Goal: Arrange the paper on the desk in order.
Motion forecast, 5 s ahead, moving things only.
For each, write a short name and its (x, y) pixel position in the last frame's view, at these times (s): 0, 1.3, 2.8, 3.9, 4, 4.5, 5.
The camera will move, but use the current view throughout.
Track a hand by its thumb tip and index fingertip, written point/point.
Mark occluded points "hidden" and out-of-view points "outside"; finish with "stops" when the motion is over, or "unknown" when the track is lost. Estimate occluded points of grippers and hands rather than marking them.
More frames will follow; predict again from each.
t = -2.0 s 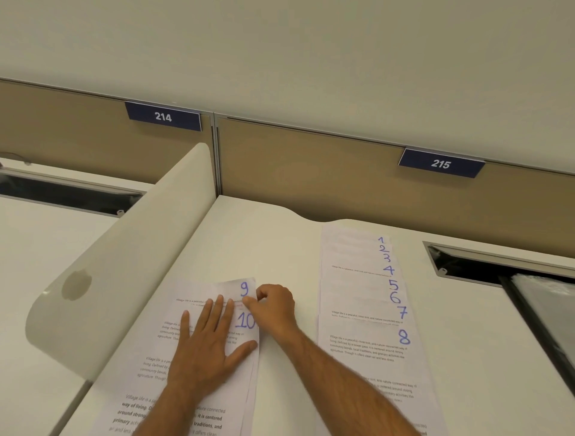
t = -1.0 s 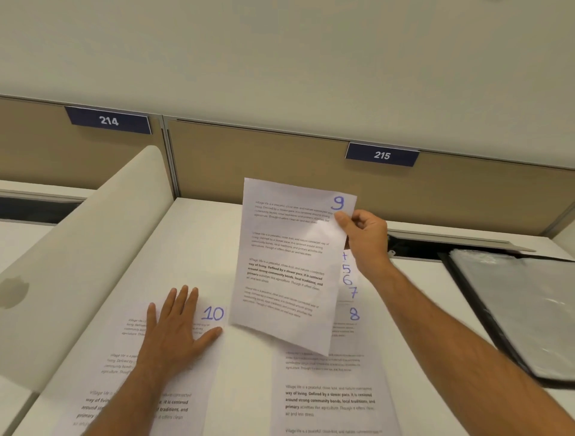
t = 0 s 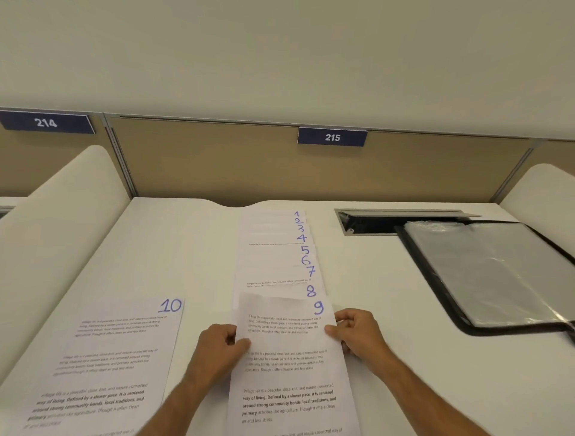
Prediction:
printed sheet numbered 9: (289, 370) (282, 308) stops
printed sheet numbered 10: (101, 373) (101, 373) (169, 345) (296, 392) (295, 393) (292, 398) (263, 335)
left hand: (247, 344)/(239, 354) (186, 316)/(177, 312) (152, 295)/(119, 280) (244, 362)/(226, 363) (244, 364)/(226, 364) (242, 370)/(227, 365) (282, 323)/(266, 333)
right hand: (327, 331)/(330, 326) (234, 318)/(244, 299) (204, 297)/(208, 300) (333, 356)/(352, 355) (333, 360)/(352, 357) (331, 364)/(350, 345) (352, 332)/(367, 336)

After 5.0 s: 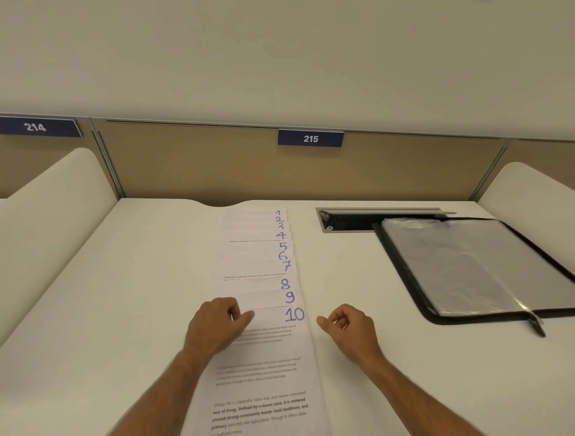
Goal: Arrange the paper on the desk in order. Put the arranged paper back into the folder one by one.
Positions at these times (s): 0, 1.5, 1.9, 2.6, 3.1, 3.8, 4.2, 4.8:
black zip folder: (476, 267) (500, 263) (492, 261) (475, 266) (459, 271) (436, 276) (422, 279) (414, 281)
clear plastic sleeves: (447, 266) (440, 273) (434, 272) (422, 274) (406, 278) (388, 280) (375, 284) (368, 285)
left hand: (253, 311)/(236, 321) (423, 267)/(408, 251) (419, 273)/(400, 277) (400, 276)/(384, 262) (381, 283)/(365, 281) (355, 288)/(336, 282) (341, 292)/(323, 285) (332, 295)/(315, 289)
right hand: (319, 320)/(334, 324) (504, 266)/(496, 252) (501, 268)/(491, 255) (486, 274)/(477, 261) (467, 280)/(461, 264) (442, 286)/(438, 269) (431, 289)/(427, 271) (421, 291)/(420, 272)

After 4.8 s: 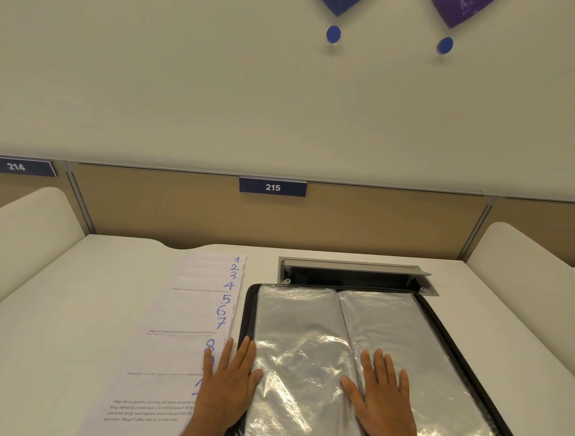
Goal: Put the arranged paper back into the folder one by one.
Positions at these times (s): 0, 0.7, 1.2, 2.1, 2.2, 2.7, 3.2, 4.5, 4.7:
black zip folder: (350, 360) (354, 366) (354, 366) (354, 366) (354, 366) (354, 366) (356, 365) (349, 350) (345, 342)
clear plastic sleeves: (301, 358) (303, 361) (305, 360) (402, 366) (404, 366) (406, 364) (408, 364) (401, 342) (394, 330)
left hand: (256, 366)/(247, 354) (247, 375)/(243, 359) (243, 376)/(241, 368) (244, 367)/(239, 365) (244, 369)/(239, 366) (257, 389)/(262, 357) (288, 372)/(275, 349) (308, 355)/(287, 327) (308, 355)/(285, 326)
right hand: (349, 377)/(368, 346) (233, 428)/(273, 395) (269, 406)/(275, 406) (463, 394)/(461, 401) (478, 399)/(492, 405) (340, 394)/(345, 370) (397, 398)/(409, 359) (360, 333)/(358, 307) (362, 323)/(361, 299)

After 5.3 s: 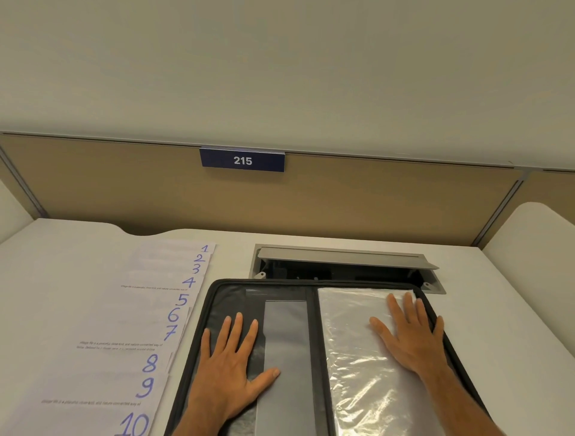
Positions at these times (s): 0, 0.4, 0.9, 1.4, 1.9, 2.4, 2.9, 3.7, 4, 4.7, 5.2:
printed sheet numbered 1: (175, 246) (175, 246) (175, 246) (179, 243) (176, 240) (186, 232) (180, 176) (235, 240) (284, 285) (409, 245) (427, 235)
left hand: (275, 373)/(253, 333) (276, 361)/(257, 318) (184, 268)/(175, 254) (178, 259)/(178, 239) (186, 264)/(184, 242) (187, 263)/(179, 236) (189, 262)/(183, 237) (210, 253)/(208, 245) (245, 281)/(244, 276) (333, 290)/(330, 285) (344, 302)/(345, 292)
right hand: (377, 319)/(392, 294) (364, 309)/(386, 287) (234, 257)/(241, 247) (199, 247)/(211, 237) (199, 235)/(201, 237) (201, 186)/(201, 188) (212, 145)/(215, 147) (288, 170)/(289, 166) (329, 253)/(331, 240) (435, 261)/(436, 253) (439, 254)/(442, 246)

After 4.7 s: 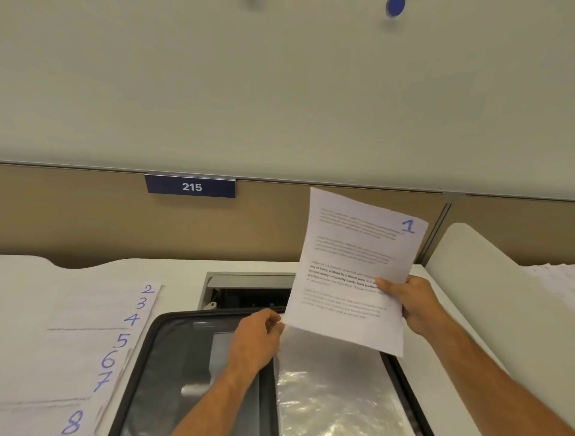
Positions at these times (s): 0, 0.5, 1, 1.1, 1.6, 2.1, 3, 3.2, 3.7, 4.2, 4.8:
printed sheet numbered 1: (353, 268) (371, 256) (371, 227) (366, 227) (357, 220) (350, 222) (345, 227) (345, 226) (343, 222) (332, 226) (336, 255)
left hand: (284, 317)/(281, 312) (298, 328)/(299, 318) (289, 330)/(294, 322) (284, 332)/(294, 320) (296, 328)/(295, 324) (295, 337)/(302, 319) (302, 326)/(301, 320) (301, 326)/(298, 325) (291, 333)/(302, 315) (299, 329)/(302, 326) (300, 317)/(293, 318)
right hand: (377, 282)/(379, 273) (383, 274)/(386, 266) (371, 259)/(375, 250) (367, 258)/(371, 249) (357, 253)/(363, 242) (353, 253)/(357, 244) (351, 257)/(355, 248) (350, 256)/(354, 247) (348, 253)/(354, 245) (340, 259)/(344, 251) (355, 274)/(355, 265)

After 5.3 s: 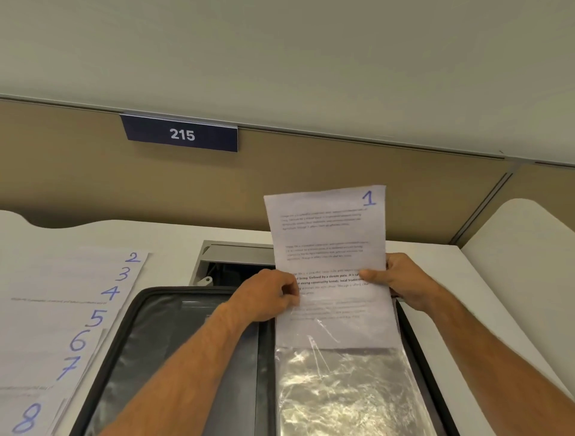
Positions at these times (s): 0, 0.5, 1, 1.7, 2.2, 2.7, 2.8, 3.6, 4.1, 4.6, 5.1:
printed sheet numbered 1: (332, 270) (340, 314) (343, 337) (346, 369) (347, 381) (347, 401) (346, 401) (352, 409) (353, 424) outside outside
clear plastic sleeves: (343, 369) (347, 374) (347, 374) (347, 379) (347, 379) (347, 379) (347, 379) (352, 397) (353, 413) outside outside
left hand: (296, 298)/(295, 297) (301, 298)/(299, 299) (302, 300)/(302, 298) (280, 306)/(266, 284) (270, 328)/(254, 283) (270, 327)/(255, 282) (270, 328)/(254, 283) (262, 341)/(246, 294) (224, 427)/(207, 351) (242, 360)/(234, 330) (136, 376)/(125, 352)
right hand: (357, 275)/(355, 262) (363, 288)/(357, 282) (365, 271)/(361, 272) (357, 314)/(355, 296) (335, 315)/(333, 302) (316, 325)/(315, 322) (317, 324)/(319, 319) (370, 317)/(380, 302) (400, 410)/(398, 396) (313, 358)/(316, 346) (182, 390)/(187, 384)

